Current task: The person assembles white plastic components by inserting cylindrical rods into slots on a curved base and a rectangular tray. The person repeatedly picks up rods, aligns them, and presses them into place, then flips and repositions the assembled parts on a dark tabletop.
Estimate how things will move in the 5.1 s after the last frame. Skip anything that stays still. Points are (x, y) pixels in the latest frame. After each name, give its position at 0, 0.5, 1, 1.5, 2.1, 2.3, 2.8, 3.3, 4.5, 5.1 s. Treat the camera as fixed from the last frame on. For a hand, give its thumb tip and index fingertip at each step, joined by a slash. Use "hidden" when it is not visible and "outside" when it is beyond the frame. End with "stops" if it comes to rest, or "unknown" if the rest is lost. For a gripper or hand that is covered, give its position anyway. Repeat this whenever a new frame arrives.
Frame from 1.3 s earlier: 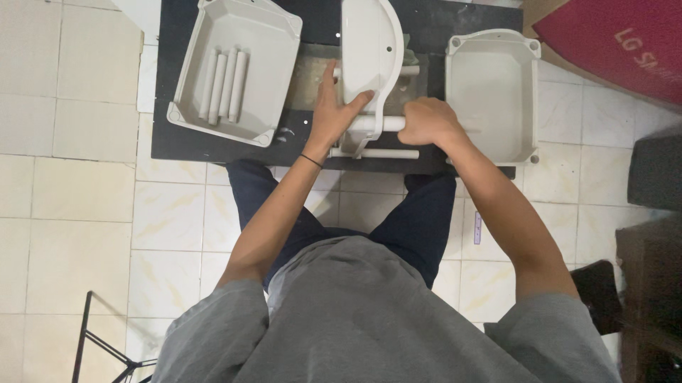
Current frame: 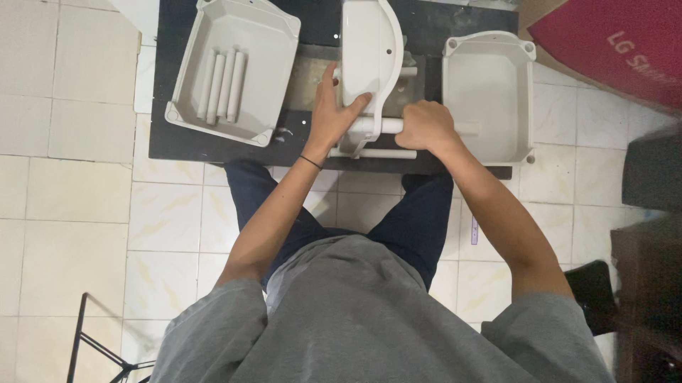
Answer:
white curved base tray with posts: (370, 66) (371, 67) (371, 66) (359, 79) (347, 107) (361, 110) (366, 121) (364, 118) (362, 126) (362, 126)
white cylindrical rod: (418, 127) (417, 130) (419, 132) (408, 164) (318, 175) (299, 173) (296, 162) (292, 160) hidden hidden
left hand: (368, 98)/(333, 63) (368, 99)/(332, 64) (366, 104)/(336, 67) (381, 135)/(316, 80) (290, 152)/(275, 107) (285, 156)/(282, 112) (298, 146)/(301, 134) (305, 141)/(304, 136) (323, 128)/(307, 126) (325, 123)/(306, 129)
right hand: (409, 138)/(412, 131) (404, 138)/(411, 129) (408, 140)/(412, 132) (383, 165)/(387, 158) (414, 190)/(415, 183) (417, 164)/(430, 137) (414, 143)/(430, 124) (403, 145)/(414, 128) (433, 137)/(436, 139) (435, 135)/(437, 137)

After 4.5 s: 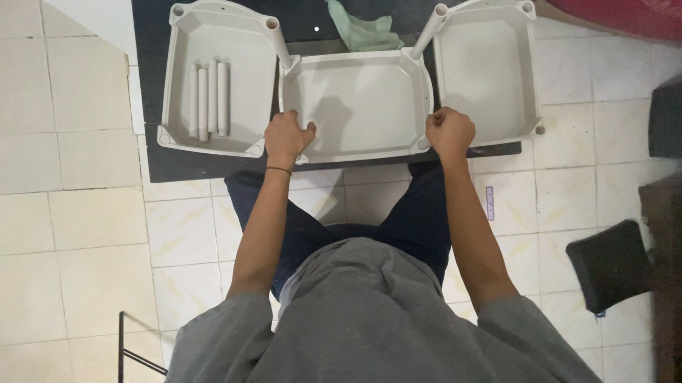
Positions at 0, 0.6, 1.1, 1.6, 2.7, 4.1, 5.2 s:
empty white rectangular tray: (486, 72) (486, 72) (486, 72) (486, 72) (493, 95) (406, 57) (379, 75)
left hand: (311, 124)/(295, 123) (312, 120)/(294, 128) (306, 117)/(292, 120) (303, 115)/(294, 113) (472, 108)/(467, 87) (254, 75)/(279, 52) (256, 109)/(273, 99)
right hand: (431, 115)/(435, 116) (433, 113)/(434, 115) (432, 115)/(433, 117) (429, 115)/(431, 112) (473, 154)/(486, 160) (523, 91)/(521, 77) (472, 84)/(468, 72)

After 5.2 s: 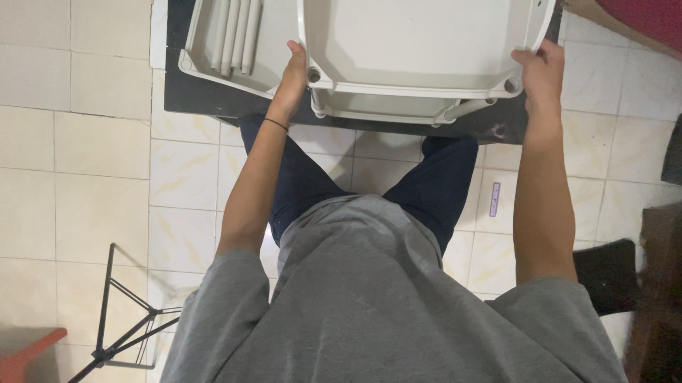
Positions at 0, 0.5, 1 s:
left hand: (291, 42)/(305, 43) (309, 46)/(302, 42) (320, 50)/(320, 47)
right hand: (515, 53)/(513, 42) (510, 55)/(510, 44) (512, 65)/(512, 58)

